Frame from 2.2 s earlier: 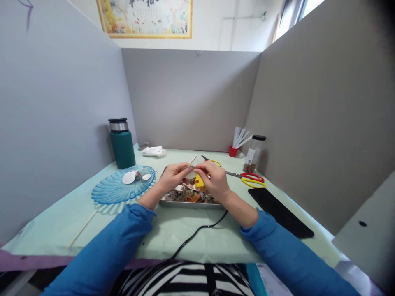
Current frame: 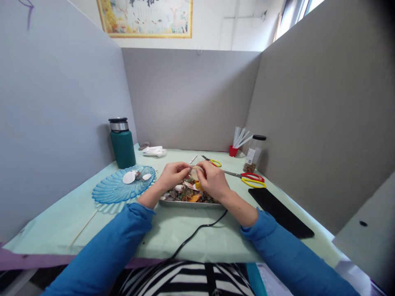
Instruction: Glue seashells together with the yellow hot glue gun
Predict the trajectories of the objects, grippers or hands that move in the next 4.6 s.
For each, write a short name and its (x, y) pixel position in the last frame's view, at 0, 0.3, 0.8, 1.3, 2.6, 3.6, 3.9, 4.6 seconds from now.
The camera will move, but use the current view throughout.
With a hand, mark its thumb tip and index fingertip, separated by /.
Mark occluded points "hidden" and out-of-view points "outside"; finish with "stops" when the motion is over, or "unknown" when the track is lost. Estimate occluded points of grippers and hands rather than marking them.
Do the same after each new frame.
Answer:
left hand: (192, 170)/(193, 171) (192, 166)/(192, 169) (192, 169)/(192, 167) (191, 169)/(192, 170) (193, 169)/(194, 167) (194, 172)/(199, 168) (194, 174)/(199, 166) (196, 175)/(199, 162)

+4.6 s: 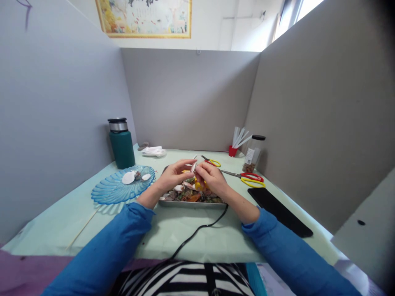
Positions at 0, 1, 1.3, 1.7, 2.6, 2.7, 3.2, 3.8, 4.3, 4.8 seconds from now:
cream scallop shell piece: (194, 168) (194, 169) (194, 169) (194, 169) (191, 173) (190, 173) (191, 172) (171, 169) (150, 173) (129, 178)
left hand: (195, 175)/(198, 162) (195, 177)/(199, 165) (195, 177)/(199, 165) (195, 176)/(199, 164) (194, 169)/(195, 166) (194, 168)/(195, 168) (192, 168)/(190, 163) (170, 163)/(171, 165) (123, 165)/(123, 165) (133, 159)/(130, 162)

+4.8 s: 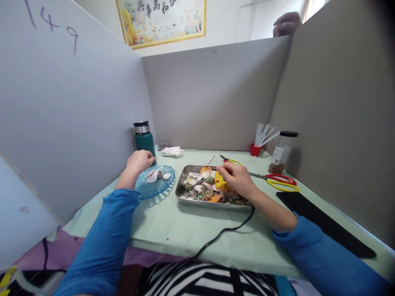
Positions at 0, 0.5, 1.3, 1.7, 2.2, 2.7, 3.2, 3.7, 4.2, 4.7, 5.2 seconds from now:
yellow hot glue gun: (221, 182) (223, 182) (224, 181) (228, 172) (219, 175) stops
white scallop shell: hidden hidden hidden (207, 176) (213, 174) (222, 173) (221, 174) (221, 173) (218, 177) (219, 176) (216, 185)
left hand: (156, 158)/(153, 161) (198, 169)/(197, 169) (203, 182)/(204, 182) (200, 174)/(200, 176) (206, 171)/(204, 174) (207, 190)/(200, 189) (200, 183)/(200, 183) (194, 177)/(194, 178) (206, 185)/(205, 184) (212, 176)/(207, 176) (215, 174)/(212, 176)
right hand: (218, 168)/(223, 177) (227, 189)/(227, 180) (225, 192)/(229, 183) (226, 178)/(225, 173) (222, 176)/(224, 170) (226, 170)/(226, 174) (226, 172)/(225, 175) (225, 172)/(224, 175) (221, 175)/(222, 179) (222, 175)/(223, 179) (218, 181)/(220, 185)

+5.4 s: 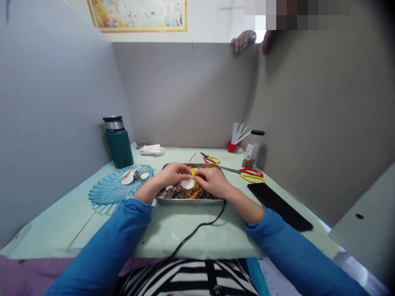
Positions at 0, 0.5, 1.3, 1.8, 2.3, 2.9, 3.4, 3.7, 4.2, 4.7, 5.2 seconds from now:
white scallop shell: (188, 183) (180, 177) (177, 184) stops
orange scallop shell: (194, 195) (190, 193) (188, 183) (192, 188) stops
pinkish white scallop shell: hidden hidden hidden hidden hidden hidden (184, 176) (186, 173) (190, 170) stops
left hand: (193, 177)/(192, 177) (179, 174)/(179, 174) (178, 180)/(178, 179) (181, 179)/(183, 177) (185, 181)/(186, 182) (178, 184)/(184, 178) (184, 178)/(185, 173) (187, 171)/(187, 164) (194, 170)/(193, 157) (198, 172)/(197, 168) (194, 164)/(192, 170)
right hand: (195, 177)/(195, 179) (197, 191)/(195, 192) (195, 182)/(194, 184) (191, 180)/(186, 181) (187, 185)/(185, 184) (189, 187)/(185, 187) (186, 183)/(185, 183) (192, 170)/(190, 170) (195, 166)/(196, 167) (196, 163)/(197, 166) (197, 164)/(200, 173)

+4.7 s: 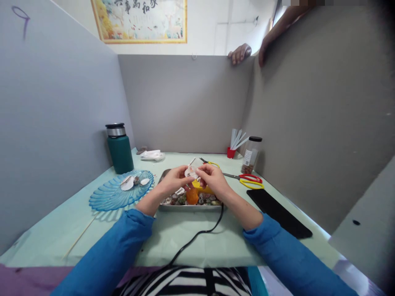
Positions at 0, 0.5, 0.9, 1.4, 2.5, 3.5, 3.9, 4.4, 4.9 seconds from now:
yellow hot glue gun: (201, 187) (201, 187) (201, 187) (201, 187) (199, 183) (204, 160) (203, 163) (206, 162) (206, 163)
pinkish white scallop shell: (191, 173) (191, 174) (189, 176) (190, 177) (178, 170) (179, 167) stops
left hand: (199, 178)/(197, 174) (194, 171)/(192, 176) (194, 174)/(191, 178) (194, 172)/(189, 182) (183, 164)/(180, 170) (184, 164)/(181, 166) stops
right hand: (196, 169)/(197, 173) (198, 170)/(200, 179) (195, 176)/(202, 186) (196, 175)/(202, 184) (204, 187)/(203, 184) (205, 170)/(201, 171) (203, 173)/(208, 182) stops

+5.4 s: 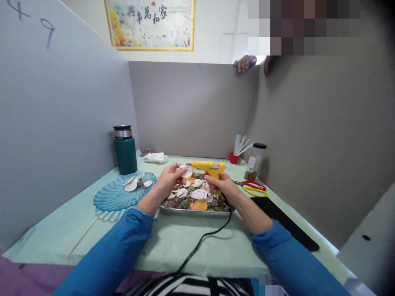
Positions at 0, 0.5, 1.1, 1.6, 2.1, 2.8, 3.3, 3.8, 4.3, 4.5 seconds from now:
yellow hot glue gun: (211, 168) (211, 168) (210, 168) (211, 169) (210, 169) (205, 172) stops
right hand: (205, 177)/(212, 185) (204, 177)/(209, 182) (204, 178)/(208, 183) (204, 179)/(204, 180) (204, 177)/(205, 176) (200, 181)/(202, 183) stops

